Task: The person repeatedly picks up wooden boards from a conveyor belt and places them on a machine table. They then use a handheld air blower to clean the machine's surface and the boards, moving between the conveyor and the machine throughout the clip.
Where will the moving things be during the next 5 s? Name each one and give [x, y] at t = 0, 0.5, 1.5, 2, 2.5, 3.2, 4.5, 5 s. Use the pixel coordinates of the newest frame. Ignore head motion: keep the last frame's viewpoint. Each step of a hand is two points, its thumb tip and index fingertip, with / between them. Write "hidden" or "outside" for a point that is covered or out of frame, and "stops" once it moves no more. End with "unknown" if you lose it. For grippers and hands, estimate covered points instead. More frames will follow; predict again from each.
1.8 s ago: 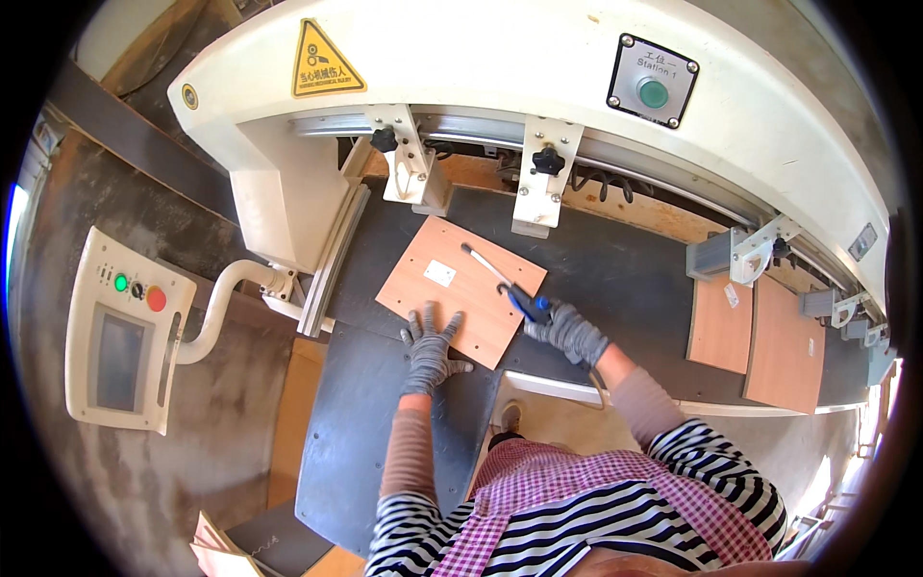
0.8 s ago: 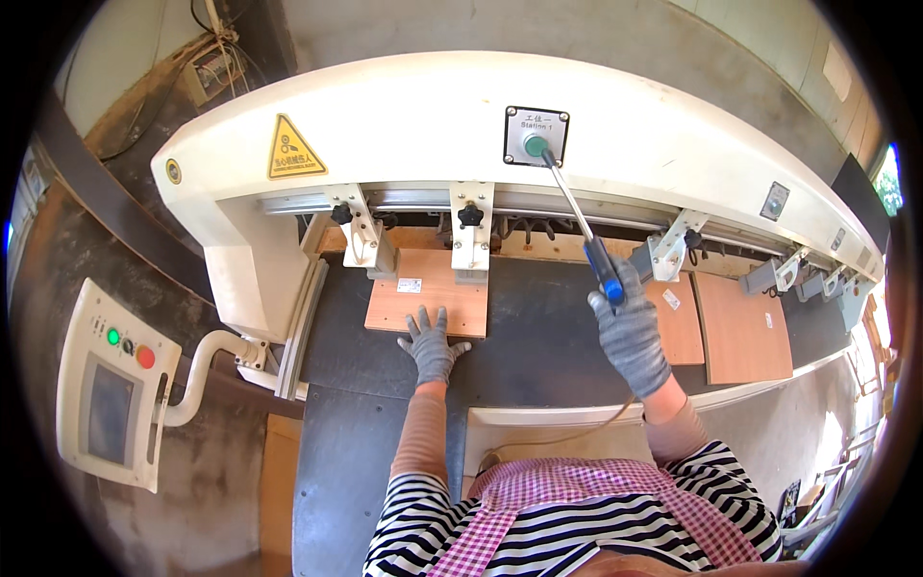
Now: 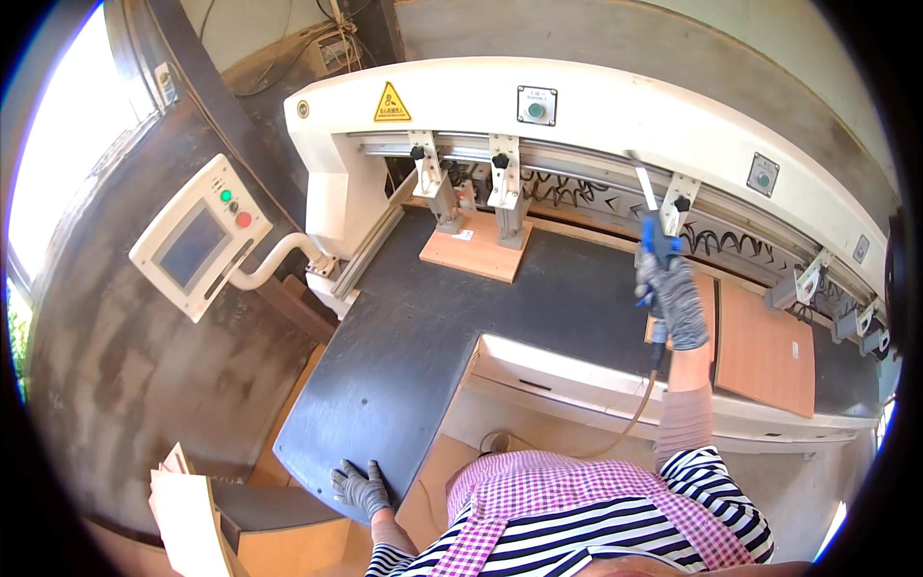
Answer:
blue and black air blow gun: [653, 241] [522, 477] [608, 461] [605, 440] [617, 424] [623, 409] [600, 423] [603, 386]
left hand: [375, 463]/[343, 463] [363, 490]/[341, 489] stops
right hand: [645, 254]/[644, 256] [539, 500]/[536, 486] [616, 480]/[615, 470] [606, 459]/[607, 451] [614, 438]/[617, 436] [617, 428]/[619, 424] [599, 439]/[600, 434] [599, 405]/[603, 404]

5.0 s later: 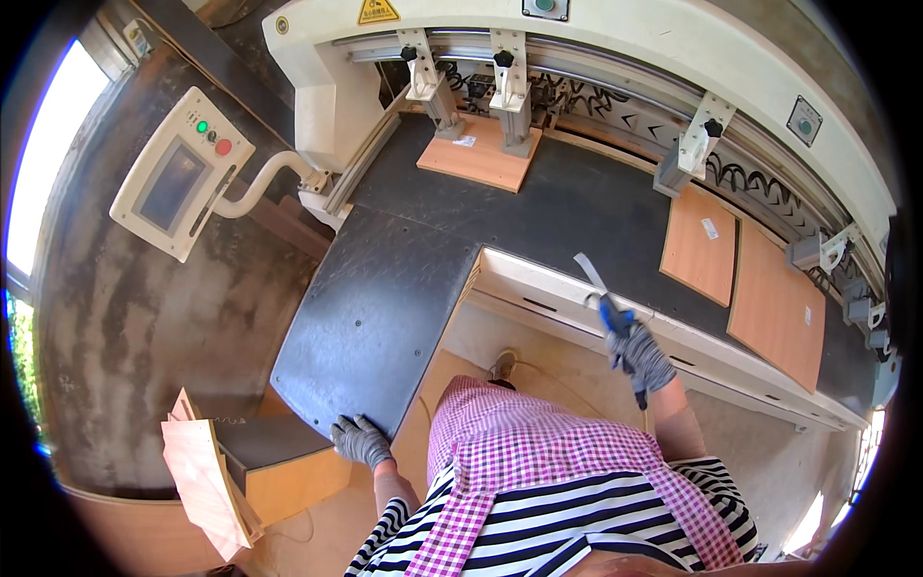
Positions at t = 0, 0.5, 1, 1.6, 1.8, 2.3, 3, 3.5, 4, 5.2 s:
small wooden board with label: [480, 153] [480, 153] [480, 153] [483, 185] [554, 253] [714, 271] [715, 247] stops
blue and black air blow gun: [613, 317] [619, 280] [613, 210] [608, 174] stops
large square wooden board: hidden hidden hidden hidden hidden hidden [197, 476] [186, 479] [194, 485] [456, 251]
left hand: [358, 418]/[340, 419] [374, 330]/[355, 326] [402, 189]/[388, 185] [418, 184]/[415, 191] [479, 228]/[477, 234] [673, 255]/[655, 232] [444, 403]/[444, 390] [246, 520]/[251, 524] [256, 525]/[254, 523] [430, 359]/[427, 355]
right hand: [607, 338]/[611, 337] [616, 288]/[617, 298] [610, 219]/[612, 225] [507, 203]/[511, 221] [554, 323]/[552, 305] [682, 299]/[675, 309] [544, 395]/[541, 414] [217, 402]/[216, 385] [197, 405]/[211, 393] [532, 239]/[547, 222]

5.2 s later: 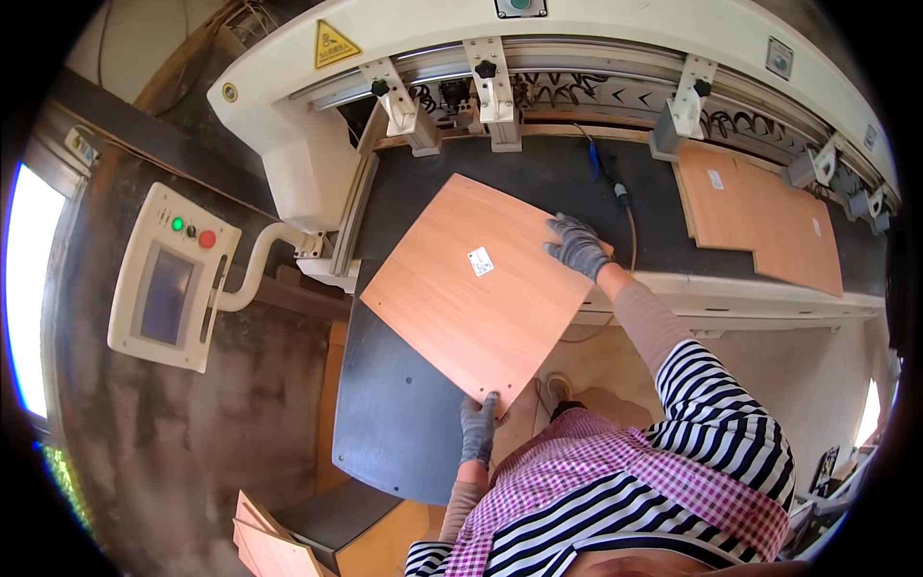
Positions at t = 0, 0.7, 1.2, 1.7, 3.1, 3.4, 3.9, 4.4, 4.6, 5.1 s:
blue and black air blow gun: [601, 162] [601, 162] [601, 162] [601, 162] [751, 325] [716, 306] [699, 289] [666, 268] [656, 245] [667, 188]
large square wooden board: [483, 286] [472, 209] [471, 200] [462, 197] stops
large rectangular wooden board: [793, 231] [793, 231] [793, 231] [793, 231] [793, 231] [793, 231] [793, 231] [793, 231] [785, 211] [788, 202]
left hand: [491, 392]/[485, 388] [489, 281]/[470, 282] [502, 265]/[474, 269] [458, 354]/[450, 347] [459, 344]/[450, 334] [590, 354]/[589, 344] [560, 436]/[554, 425] [666, 332]/[657, 324] [659, 298]/[656, 275] [672, 236]/[647, 195]
right hand: [548, 245]/[554, 222] [508, 183]/[508, 164] [505, 171]/[506, 155] [515, 42]/[504, 7] [742, 319]/[737, 322] [725, 319]/[712, 325] [710, 311]/[703, 318] [690, 301]/[690, 275] [735, 266]/[751, 243] [730, 246]/[735, 224]

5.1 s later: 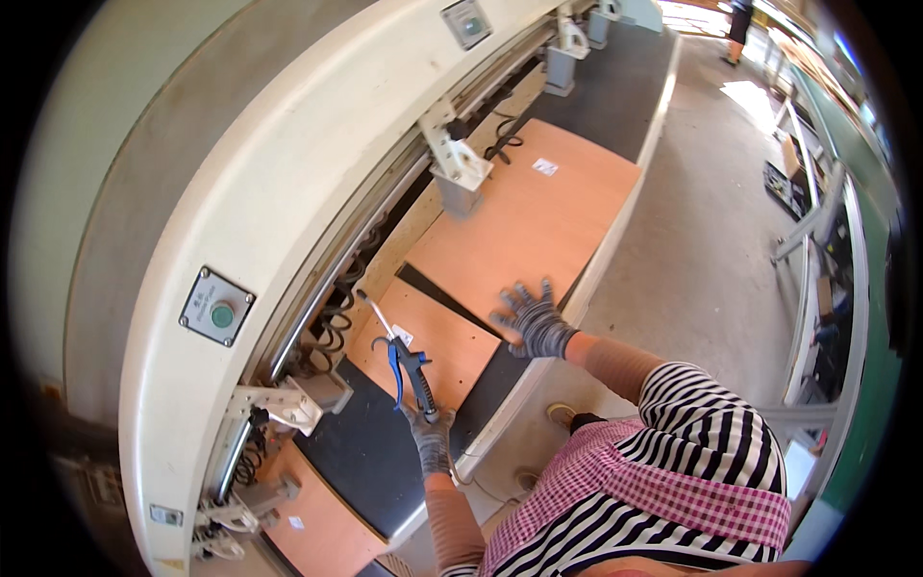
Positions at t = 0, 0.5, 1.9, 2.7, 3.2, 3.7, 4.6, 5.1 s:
blue and black air blow gun: [408, 366] [411, 358] [454, 488] [471, 576] [377, 544] [326, 514] [292, 500] [247, 530]
large square wooden board: [317, 522] [317, 522] [317, 522] [317, 522] [302, 513] [333, 545] [316, 516] [310, 503]
large rectangular wooden board: [525, 224] [544, 182] [533, 231] stops
left hand: [450, 411]/[398, 400] [453, 396]/[418, 386] outside/[462, 576] outside [288, 559]/[280, 571] outside [371, 551]/[361, 567] [375, 568]/[361, 567]
right hand: [512, 348]/[499, 311] [499, 283]/[496, 256] [455, 484]/[465, 488] [473, 565]/[478, 556] [380, 539]/[389, 534] [338, 519]/[341, 510] [295, 508]/[301, 499] [259, 538]/[247, 522]

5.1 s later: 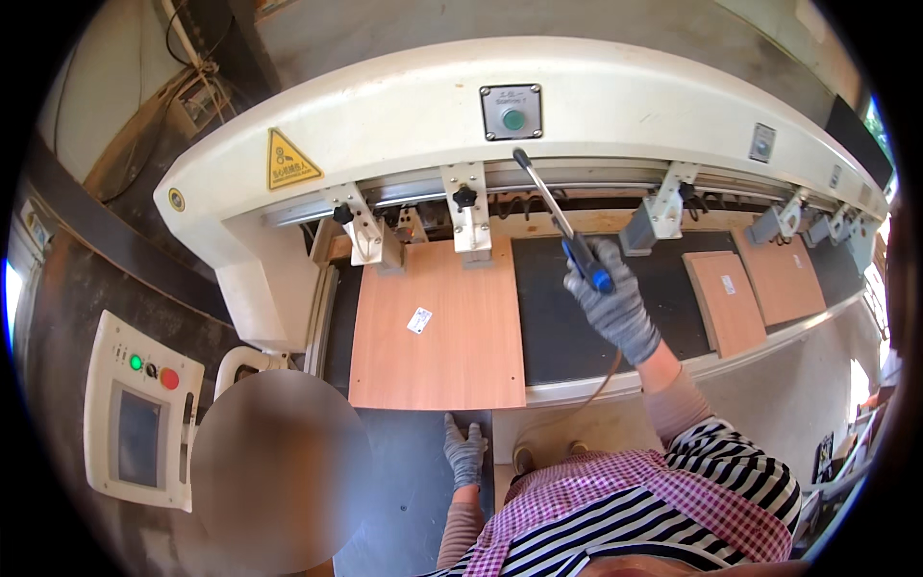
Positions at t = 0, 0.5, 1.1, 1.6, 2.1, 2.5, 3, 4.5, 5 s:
blue and black air blow gun: [584, 260] [552, 273] [595, 342] [636, 388] [660, 401] [651, 408] [646, 392] [654, 383] [632, 396]
large square wooden board: [438, 322] [458, 279] stops
left hand: [475, 425]/[448, 417] [526, 410]/[517, 391] [653, 428]/[652, 419] [690, 522]/[714, 514] [717, 541]/[739, 526] [608, 435]/[602, 425] [529, 444]/[522, 432] [485, 436]/[475, 430] [483, 439]/[473, 435]
right hand: [563, 281]/[574, 254] [549, 298]/[538, 284] [595, 358]/[599, 356] [641, 405]/[642, 402] [653, 422]/[655, 400] [648, 427]/[649, 424] [635, 417]/[636, 414] [648, 402]/[650, 400] [635, 410]/[636, 407]

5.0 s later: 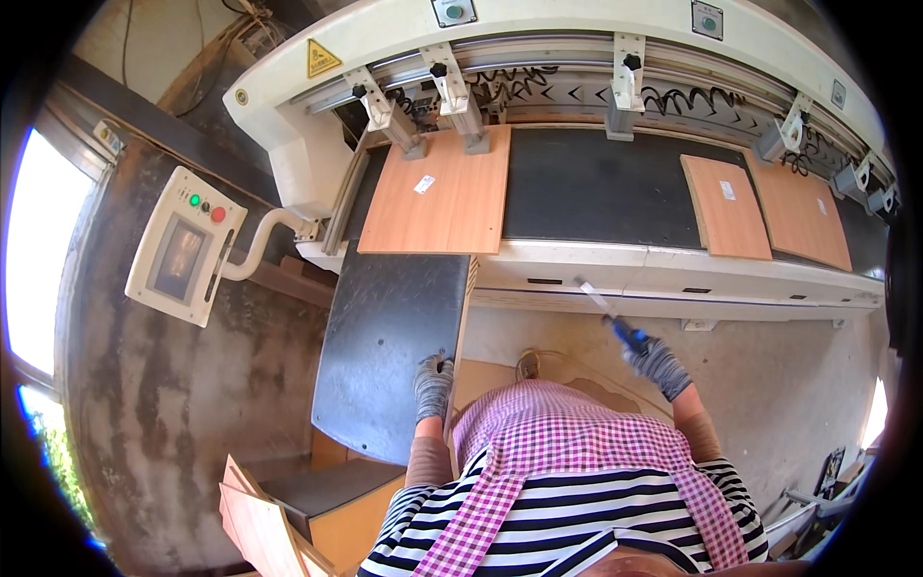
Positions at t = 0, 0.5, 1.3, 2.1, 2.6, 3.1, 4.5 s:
blue and black air blow gun: [626, 333] [613, 313] [616, 227] [483, 209] [464, 194] [460, 180] [709, 296]
large square wooden board: [438, 190] [438, 190] [443, 194] [444, 235] [451, 205] [445, 190] [453, 182]
left hand: [449, 362]/[441, 357] [450, 361]/[442, 355] [366, 246]/[348, 247] [447, 312]/[415, 317] [481, 266]/[445, 269] [490, 252]/[452, 261] [392, 357]/[381, 353]
right hand: [627, 351]/[629, 348] [611, 328]/[615, 326] [597, 243]/[600, 245] [485, 227]/[500, 199] [470, 210]/[464, 188] [465, 196]/[470, 193] [697, 309]/[696, 300]

